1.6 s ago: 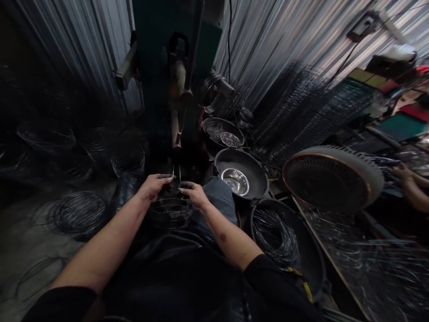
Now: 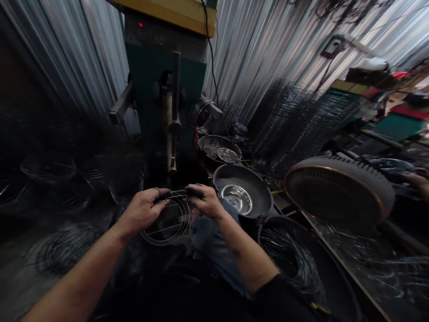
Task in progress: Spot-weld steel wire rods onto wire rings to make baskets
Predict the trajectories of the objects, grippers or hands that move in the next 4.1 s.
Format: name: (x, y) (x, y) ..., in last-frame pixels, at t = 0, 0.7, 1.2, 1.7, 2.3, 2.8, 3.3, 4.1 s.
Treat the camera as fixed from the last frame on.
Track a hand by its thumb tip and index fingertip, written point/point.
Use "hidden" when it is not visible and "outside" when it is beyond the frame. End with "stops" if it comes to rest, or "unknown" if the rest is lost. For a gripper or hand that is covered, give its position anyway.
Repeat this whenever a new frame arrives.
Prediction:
wire basket with long handle: (168, 217) (170, 237) (176, 233) (177, 218) (177, 214) stops
right hand: (187, 196)/(183, 189) (178, 175)/(174, 173) (179, 173)/(179, 174) (178, 162)/(179, 165) (180, 161)/(177, 163) stops

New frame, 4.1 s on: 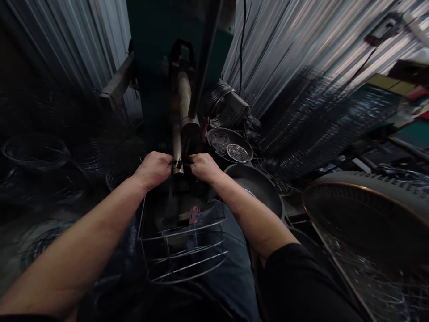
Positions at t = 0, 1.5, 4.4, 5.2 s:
wire basket with long handle: (182, 229) (182, 227) hidden (178, 200)
left hand: (172, 165)/(177, 164) (168, 170)/(165, 163) unknown
right hand: (192, 164)/(185, 164) (198, 164)/(200, 165) (242, 200)/(250, 203) (250, 223)/(250, 220)

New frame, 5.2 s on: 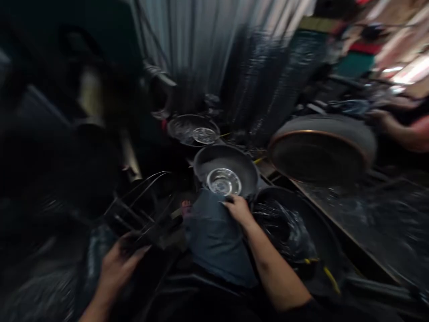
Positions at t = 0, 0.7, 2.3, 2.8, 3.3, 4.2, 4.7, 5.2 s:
wire basket with long handle: (139, 213) (114, 231) (106, 251) (113, 227) (108, 217) (95, 200) (92, 200) (90, 200)
small metal clip: hidden (141, 210) (134, 226) (133, 208) (129, 200) (119, 178) (129, 172) (123, 176)
left hand: (146, 239)/(138, 232) (127, 263)/(120, 251) unknown
right hand: (221, 203)/(220, 201) (137, 208)/(142, 207) (132, 226)/(138, 221) (130, 209)/(136, 211) (125, 200)/(132, 202) (116, 177)/(125, 182) (128, 166)/(135, 173) (126, 172)/(129, 176)

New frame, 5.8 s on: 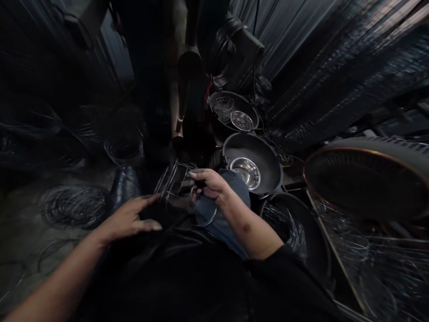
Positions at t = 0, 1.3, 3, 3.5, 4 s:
wire basket with long handle: (182, 188) hidden (153, 152) (151, 135) (150, 137)
small metal clip: hidden (254, 171) (185, 144) (180, 128) (180, 124)
right hand: (186, 175)/(189, 178) (251, 173)/(249, 172) (187, 142)/(186, 148) (182, 126)/(182, 132) (180, 119)/(182, 128)

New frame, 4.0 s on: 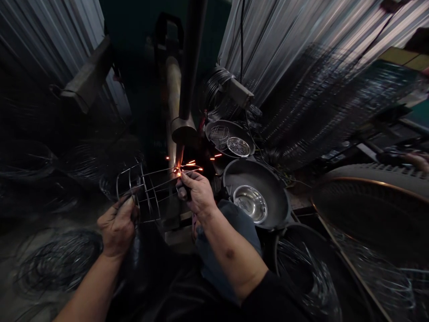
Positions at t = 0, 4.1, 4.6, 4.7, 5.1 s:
round wire basket frame: hidden hidden (53, 278) (51, 278) (17, 289)

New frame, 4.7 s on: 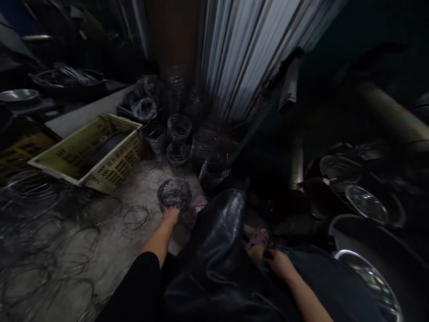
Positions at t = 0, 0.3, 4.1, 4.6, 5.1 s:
round wire basket frame: (174, 192) (171, 186) (283, 261) (286, 231) (288, 205)
left hand: (184, 211)/(181, 205) (172, 189)/(169, 188) (275, 249)/(269, 237) unknown
right hand: (269, 258)/(263, 257) (263, 250)/(258, 245) unknown

